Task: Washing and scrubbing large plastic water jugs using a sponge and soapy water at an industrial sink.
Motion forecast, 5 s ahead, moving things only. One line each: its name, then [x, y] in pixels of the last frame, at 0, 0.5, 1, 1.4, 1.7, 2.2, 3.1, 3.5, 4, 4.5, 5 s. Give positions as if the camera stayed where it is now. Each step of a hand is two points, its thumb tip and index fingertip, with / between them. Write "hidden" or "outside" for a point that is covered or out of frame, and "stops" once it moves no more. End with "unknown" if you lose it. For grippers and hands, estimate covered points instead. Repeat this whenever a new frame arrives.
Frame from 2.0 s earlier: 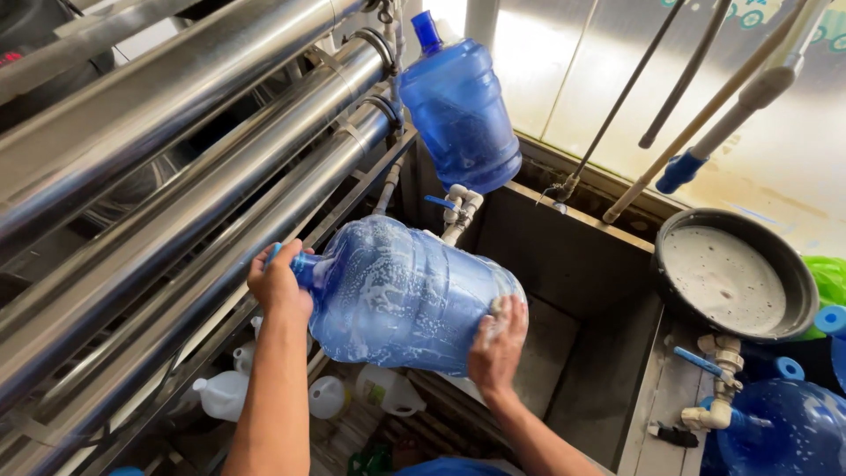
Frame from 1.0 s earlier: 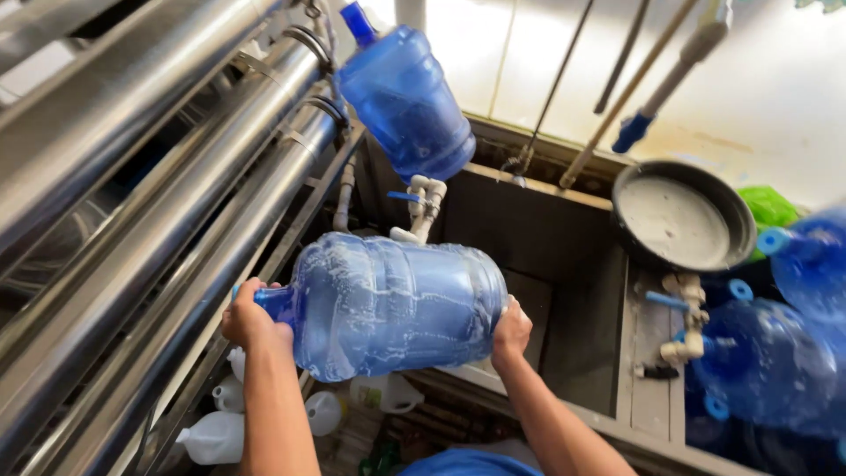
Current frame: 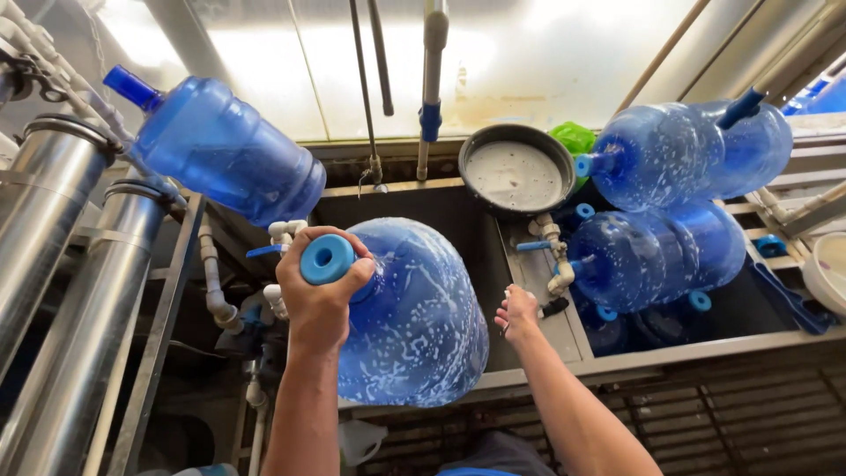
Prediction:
soapy blue water jug: [403, 315] [428, 282] [433, 274] [443, 276] [444, 288] [429, 298] [418, 306] stops
beige sponge pad: [508, 301] [524, 177] [504, 165] stops
small black-handled knife: [553, 307] [553, 307] [541, 299] [541, 295] [538, 238] [496, 196] [443, 200] [442, 207] [447, 200] [449, 203] [454, 198]
left hand: [377, 260]/[352, 242] [436, 202]/[418, 184] [421, 177]/[406, 172] [433, 176]/[417, 175] [445, 182]/[424, 180] [449, 194]/[426, 190] [432, 167]/[433, 179] [422, 170]/[431, 177] [425, 169]/[427, 187] [440, 172]/[430, 193] [396, 207]/[410, 167]
right hand: [509, 287]/[507, 293] [559, 148]/[557, 163] [542, 306]/[533, 294] [532, 304]/[534, 298] [520, 248]/[520, 243] [482, 193]/[477, 190] [439, 198]/[445, 200] [437, 214]/[446, 217] [444, 198]/[454, 198] [448, 200]/[452, 198] [449, 197]/[450, 190]

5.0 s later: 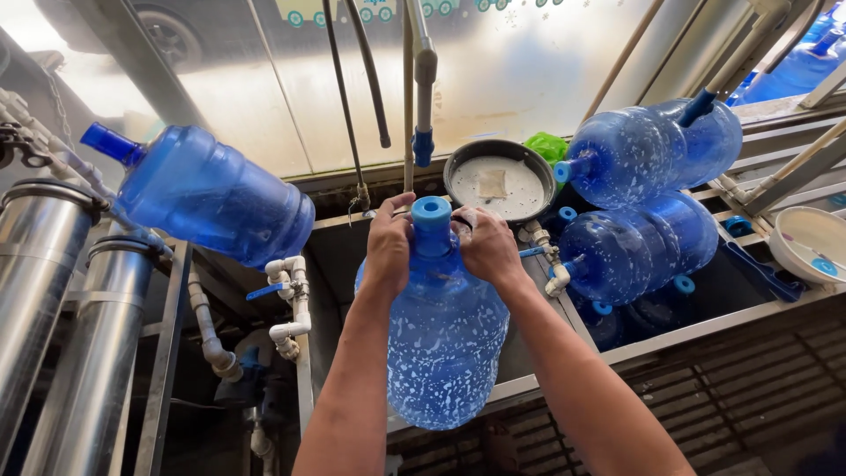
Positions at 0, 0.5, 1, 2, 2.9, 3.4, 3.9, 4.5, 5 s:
soapy blue water jug: [439, 331] [439, 337] [437, 337] [434, 350] [438, 347] [440, 349] [442, 346] [450, 322] [453, 314]
small black-handled knife: [460, 222] [467, 245] [479, 261] [470, 294] [470, 290] [467, 291] [496, 244] [438, 228] [444, 228]
left hand: [406, 238]/[413, 198] [422, 222]/[436, 206] [409, 222]/[381, 205] [456, 285]/[445, 243] [457, 280]/[448, 235] [460, 277]/[449, 235] [449, 288]/[420, 232] [462, 329]/[476, 297] [453, 315]/[463, 326]
right hand: [452, 221]/[450, 215] [462, 250]/[455, 244] [467, 263]/[466, 249] [453, 302]/[459, 292] [445, 299]/[464, 302] [440, 307]/[463, 304] [471, 264]/[475, 249] [411, 281]/[414, 247] [420, 281]/[412, 246]

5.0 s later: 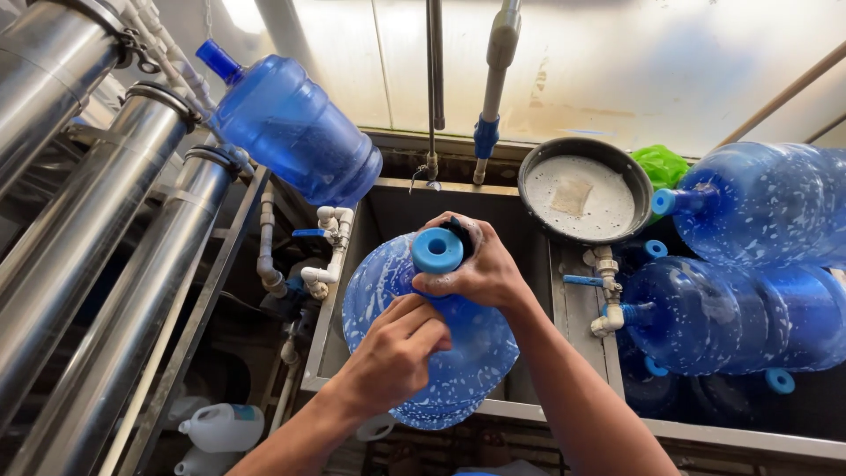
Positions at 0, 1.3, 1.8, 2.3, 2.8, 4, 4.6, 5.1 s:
soapy blue water jug: [434, 331] [429, 329] [436, 329] [437, 335] [434, 337] [446, 328] [463, 293] [454, 264]
small black-handled knife: [461, 234] [470, 227] [484, 231] [497, 240] [500, 251] [485, 206] [574, 199] hidden
clear plastic seal film: hidden [372, 270] [389, 233] [409, 211] [392, 182] hidden hidden hidden
left hand: [434, 330]/[438, 347] [342, 236]/[344, 240] [362, 201]/[368, 196] [380, 150]/[400, 159] [402, 189]/[415, 197] [470, 299]/[436, 246] [486, 204]/[471, 188] [482, 200]/[439, 178]
right hand: [413, 283]/[422, 242] [405, 278]/[423, 244] [425, 257]/[444, 228] [434, 253]/[466, 232] [431, 258]/[464, 238] [426, 224]/[456, 214] [561, 197]/[561, 204] [458, 226]/[454, 194]

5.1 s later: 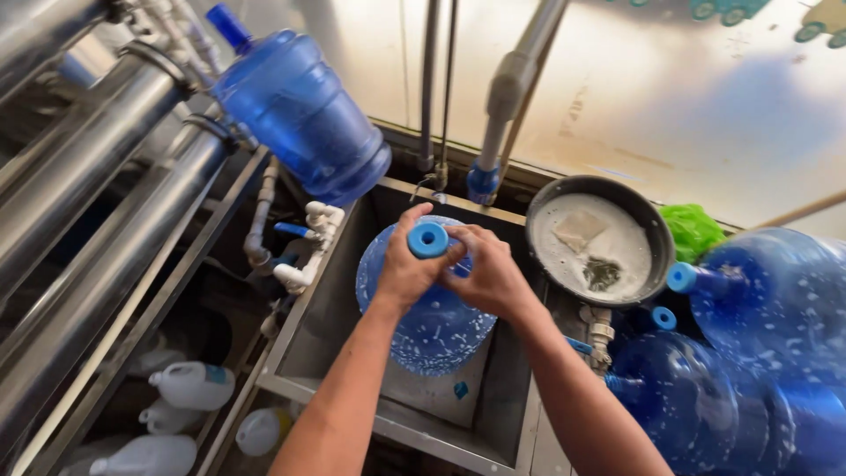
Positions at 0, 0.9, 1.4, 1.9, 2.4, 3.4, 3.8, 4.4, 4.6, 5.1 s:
soapy blue water jug: [430, 304] [381, 341] [422, 346] [430, 295] [410, 275] [392, 287] stops
soapy blue water jug: [780, 297] [780, 297] [780, 297] outside outside outside outside outside [468, 437] [426, 370]
left hand: [469, 248]/[431, 208] [399, 306]/[369, 294] [429, 333]/[417, 310] [427, 289]/[411, 270] [416, 271]/[400, 265] [440, 350]/[440, 358] [530, 430]/[535, 427] [407, 419]/[410, 383] [410, 417]/[402, 375] [428, 355]/[450, 353]
right hand: [438, 270]/[442, 230] [561, 281]/[565, 290] [649, 366]/[641, 365] [702, 272]/[720, 269] [718, 254]/[721, 269] outside outside outside outside/[515, 460] [436, 380]/[430, 359]

